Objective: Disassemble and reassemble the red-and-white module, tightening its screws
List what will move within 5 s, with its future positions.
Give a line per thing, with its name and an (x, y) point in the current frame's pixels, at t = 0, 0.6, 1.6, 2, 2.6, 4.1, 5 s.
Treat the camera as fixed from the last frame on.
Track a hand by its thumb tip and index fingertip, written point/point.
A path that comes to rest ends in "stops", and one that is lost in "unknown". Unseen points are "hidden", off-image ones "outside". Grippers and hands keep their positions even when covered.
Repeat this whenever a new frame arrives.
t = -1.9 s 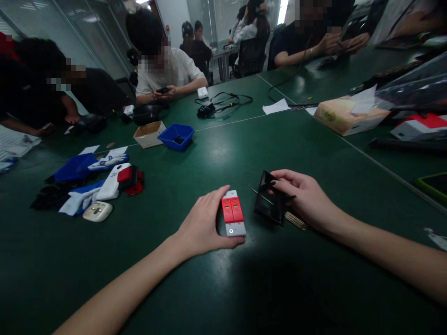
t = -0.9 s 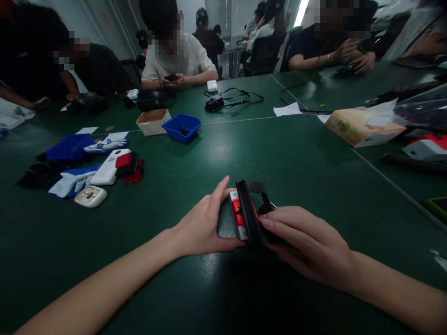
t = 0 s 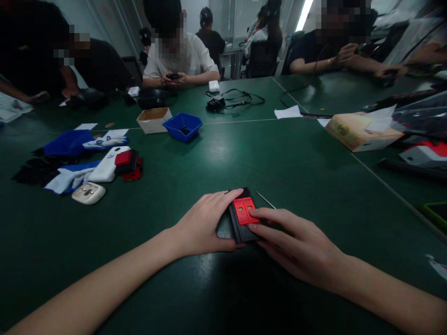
red-and-white module: (244, 212) (244, 212) (257, 231) (259, 222) (253, 219) (220, 196) (227, 197)
black rectangular frame: (244, 217) (244, 216) (255, 231) (248, 220) (240, 206) (223, 176) (216, 185)
left hand: (239, 246)/(244, 191) (244, 242)/(242, 200) (245, 259)/(244, 209) (239, 237)/(249, 195) (252, 267)/(251, 191) (220, 193)/(221, 179) (236, 209)/(229, 184)
right hand: (269, 240)/(252, 229) (268, 240)/(255, 226) (275, 253)/(288, 205) (278, 245)/(293, 210) (266, 245)/(250, 240) (240, 248)/(226, 234) (249, 254)/(229, 234)

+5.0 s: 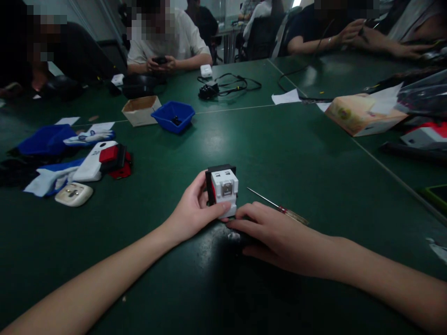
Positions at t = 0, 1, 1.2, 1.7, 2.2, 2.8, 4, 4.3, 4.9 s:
red-and-white module: (223, 192) (223, 187) (233, 194) (232, 192) (231, 192) (231, 194) (236, 222) (233, 220) (234, 218)
black rectangular frame: (212, 179) (212, 177) (222, 180) (222, 178) (221, 178) (220, 180) (259, 199) (258, 197) (255, 194)
small black bracket: hidden (239, 210) (234, 216) (233, 213) (232, 211) (233, 209) (237, 222) (234, 217) (234, 215)
left hand: (234, 205)/(225, 177) (237, 214)/(224, 175) (240, 224)/(230, 176) (239, 220)/(229, 176) (238, 218)/(229, 176) (239, 215)/(230, 176) (239, 223)/(247, 208) (235, 216)/(247, 205) (239, 217)/(248, 202)
right hand: (249, 248)/(228, 230) (247, 214)/(244, 211) (245, 218)/(243, 214) (245, 215)/(243, 214) (242, 210)/(241, 211) (243, 213)/(242, 209) (253, 230)/(249, 230) (250, 231)/(249, 224) (248, 232)/(250, 223)

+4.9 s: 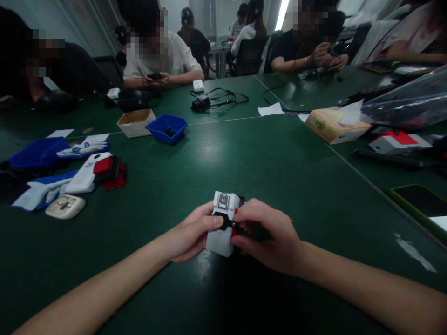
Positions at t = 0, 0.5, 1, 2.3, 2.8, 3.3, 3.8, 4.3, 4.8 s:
red-and-white module: (223, 223) (210, 203) (201, 194) (204, 194) (210, 198) (206, 196) stops
black rectangular frame: (241, 200) (199, 190) (190, 183) (191, 184) (198, 188) (194, 185) stops
small black bracket: (222, 221) (212, 211) (204, 200) (207, 201) (216, 210) (210, 204) (212, 204) (208, 201) (208, 202)
screwdriver: (239, 198) (239, 198) (261, 213) (245, 221) (253, 230) (250, 227) (250, 229) (244, 229) (243, 232)
left hand: (226, 222)/(236, 208) (219, 210)/(212, 188) (210, 197)/(204, 183) (213, 200)/(203, 183) (220, 212)/(211, 184) (216, 205)/(207, 184) (216, 206)/(207, 184) (213, 202)/(205, 183) (213, 203)/(206, 183)
right hand: (235, 236)/(235, 228) (254, 213)/(250, 197) (273, 224)/(258, 211) (281, 256)/(259, 242) (271, 246)/(257, 252) (267, 254)/(253, 245) (271, 254)/(256, 254) (263, 255)/(248, 251) (267, 254)/(250, 246)

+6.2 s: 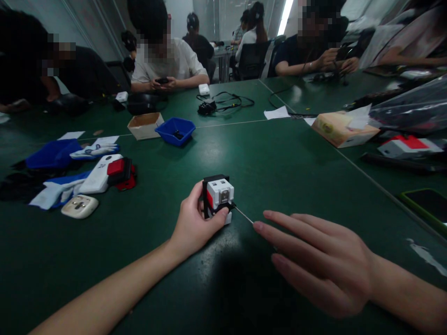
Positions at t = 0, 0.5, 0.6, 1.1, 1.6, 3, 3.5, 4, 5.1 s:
red-and-white module: (220, 198) (222, 201) (222, 202) (223, 202) (224, 201) (225, 200) (227, 202) stops
black rectangular frame: (207, 188) (210, 190) (210, 190) (211, 191) (211, 190) (212, 189) (214, 191) stops
small black bracket: (224, 207) (226, 209) (225, 211) (227, 212) (227, 211) (230, 210) (231, 213) stops
screwdriver: (256, 226) (271, 237) (276, 237) (275, 238) (275, 239) (270, 259) (265, 254) (267, 260) (268, 255)
left hand: (228, 208)/(219, 184) (229, 212)/(223, 188) (229, 214)/(224, 189) (229, 215)/(224, 189) (229, 213)/(224, 187) (231, 215)/(225, 189) (233, 217)/(225, 188) stops
right hand: (280, 261)/(271, 257) (285, 260)/(273, 253) (288, 260)/(275, 248) (292, 263)/(276, 256) (292, 263)/(275, 253) (291, 287)/(277, 279) (283, 281)/(270, 273) (286, 287)/(273, 287) (278, 299)/(270, 268)

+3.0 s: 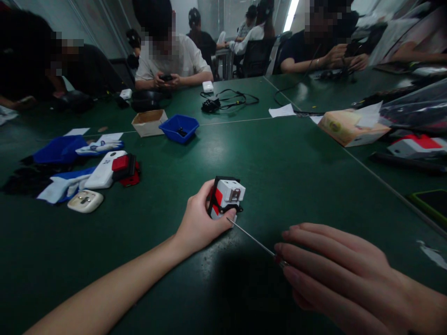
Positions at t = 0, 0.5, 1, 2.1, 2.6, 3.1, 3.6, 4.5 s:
right hand: (295, 284)/(282, 276) (287, 278)/(274, 270) (290, 285)/(277, 284) (283, 296)/(274, 265) (285, 275)/(272, 265) (285, 277)/(269, 275) (286, 272)/(271, 267) (284, 278)/(269, 264)

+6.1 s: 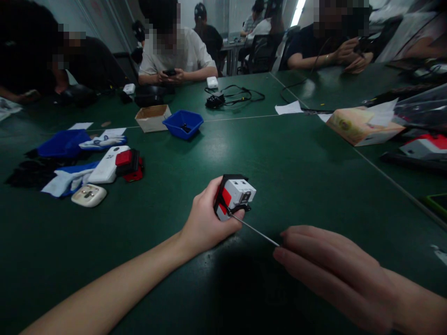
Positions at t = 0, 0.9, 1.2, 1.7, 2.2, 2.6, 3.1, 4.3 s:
red-and-white module: (237, 197) (238, 198) (237, 199) (239, 200) (238, 199) (236, 197) (206, 170) (161, 135)
black rectangular frame: (223, 185) (225, 186) (224, 187) (225, 188) (225, 187) (223, 185) (195, 164) (164, 130)
small black bracket: (240, 207) (242, 210) (241, 210) (243, 212) (242, 210) (240, 208) (210, 179) hidden
screwdriver: (277, 246) (273, 244) (266, 239) (270, 240) (270, 241) (266, 231) (270, 171) (258, 155)
left hand: (242, 213)/(236, 184) (243, 214)/(236, 183) (243, 214)/(236, 182) (243, 215)/(235, 182) (243, 215)/(236, 184) (242, 211)/(234, 183) (212, 181)/(202, 158) (175, 137)/(156, 115)
right hand: (311, 269)/(276, 261) (306, 283)/(271, 273) (302, 282)/(265, 267) (295, 279)/(267, 270) (295, 282)/(265, 271) (298, 251)/(271, 251) (275, 176)/(265, 171) (250, 154)/(249, 153)

